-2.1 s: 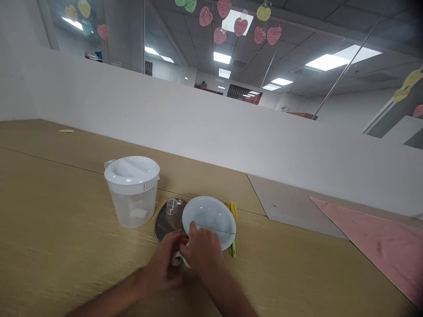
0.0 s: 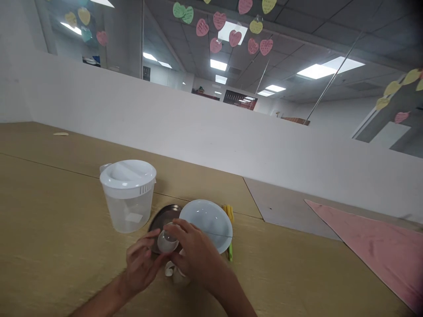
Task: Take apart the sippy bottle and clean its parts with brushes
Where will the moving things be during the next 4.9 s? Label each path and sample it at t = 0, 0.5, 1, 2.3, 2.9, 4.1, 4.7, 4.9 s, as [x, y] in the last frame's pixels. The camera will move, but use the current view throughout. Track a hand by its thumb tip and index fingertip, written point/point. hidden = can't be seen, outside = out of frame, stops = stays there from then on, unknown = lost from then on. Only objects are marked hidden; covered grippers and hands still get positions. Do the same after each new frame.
clear dome bottle cap: [167, 241] [193, 240] [193, 253] [193, 264] [197, 267] [229, 277] [214, 250] [214, 249]
sippy bottle with white handles: [179, 271] [188, 270] hidden [188, 272] [191, 273] [189, 270] stops
white screw collar with nipple: [191, 266] [193, 270] hidden [195, 259] [196, 261] [194, 258] stops
right hand: [172, 252]/[163, 230] [197, 252]/[191, 230] [187, 267]/[186, 245] [185, 264]/[192, 253] [186, 266]/[196, 252] [217, 261]/[240, 255] [213, 243]/[228, 236] [212, 243]/[223, 236]

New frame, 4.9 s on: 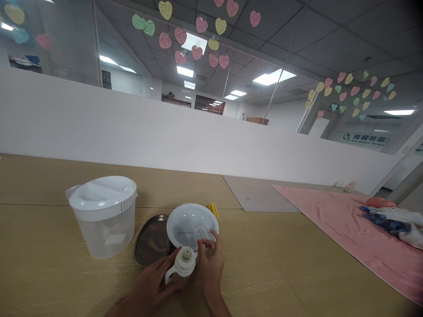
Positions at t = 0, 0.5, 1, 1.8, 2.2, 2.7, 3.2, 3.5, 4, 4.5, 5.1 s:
clear dome bottle cap: [201, 236] [188, 231] stops
white screw collar with nipple: [186, 258] [186, 258] [185, 256] [187, 258] [187, 259] [187, 258] [185, 252] [197, 248] [222, 242] [219, 241] [211, 253]
left hand: [179, 284]/[181, 249] [179, 283]/[181, 249] [174, 279]/[180, 249] [174, 279]/[185, 253] stops
right hand: [202, 241]/[210, 232] [202, 241]/[201, 240] [181, 264]/[188, 248] [185, 267]/[188, 250] [189, 268]/[188, 250] [194, 266]/[194, 246] [184, 265]/[190, 244] [196, 260]/[202, 246] [214, 248]/[225, 245] [211, 249]/[221, 243] [206, 262]/[216, 251]

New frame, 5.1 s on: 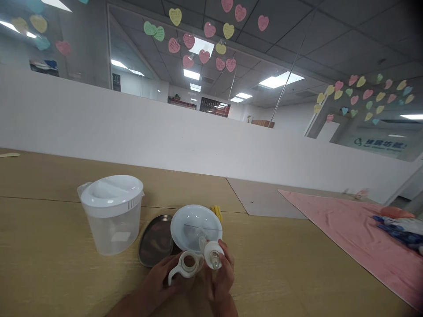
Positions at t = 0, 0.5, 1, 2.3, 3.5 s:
white screw collar with nipple: [214, 255] [220, 237] [203, 241] [211, 241] [212, 240]
thin weighted bottle straw: [202, 240] [207, 232] hidden hidden hidden
right hand: [209, 264]/[219, 254] [217, 247]/[227, 234] [201, 246]/[206, 233] [207, 244]/[211, 251] [208, 242]/[215, 235]

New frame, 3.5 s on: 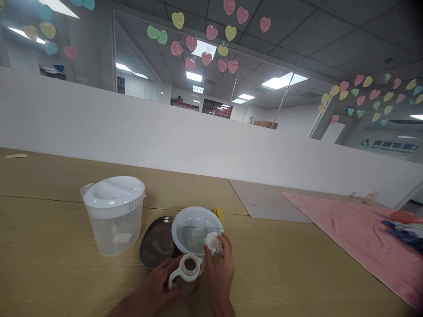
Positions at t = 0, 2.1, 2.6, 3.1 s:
white screw collar with nipple: [213, 243] [205, 248] [198, 250] [198, 250]
right hand: [209, 246]/[217, 238] [207, 248]/[206, 244] [207, 247]/[202, 247] [207, 247]/[201, 244]

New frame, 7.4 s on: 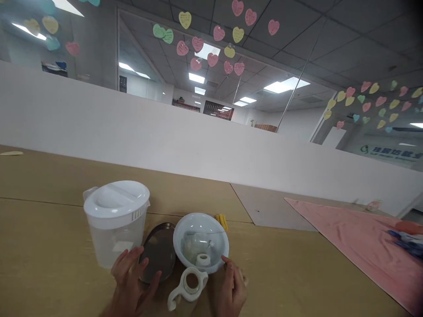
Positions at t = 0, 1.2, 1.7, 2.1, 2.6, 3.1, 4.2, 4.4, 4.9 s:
right hand: [226, 268]/[220, 260] [227, 243]/[225, 238] stops

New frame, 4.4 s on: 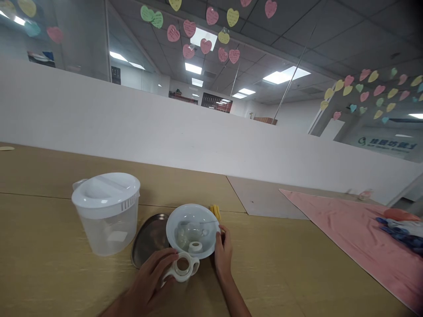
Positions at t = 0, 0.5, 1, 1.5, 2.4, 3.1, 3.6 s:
yellow sponge brush with green handle: [217, 214] [217, 214] [219, 219] [225, 225] [229, 221] [217, 234] [218, 222]
thin weighted bottle straw: hidden hidden hidden hidden [193, 229] [188, 239] [182, 230]
right hand: [219, 232]/[218, 227] [218, 232]/[218, 227] [225, 231]/[223, 229] [221, 236]/[217, 232] [227, 233]/[229, 227] [215, 247]/[215, 235] [216, 239]/[214, 231]

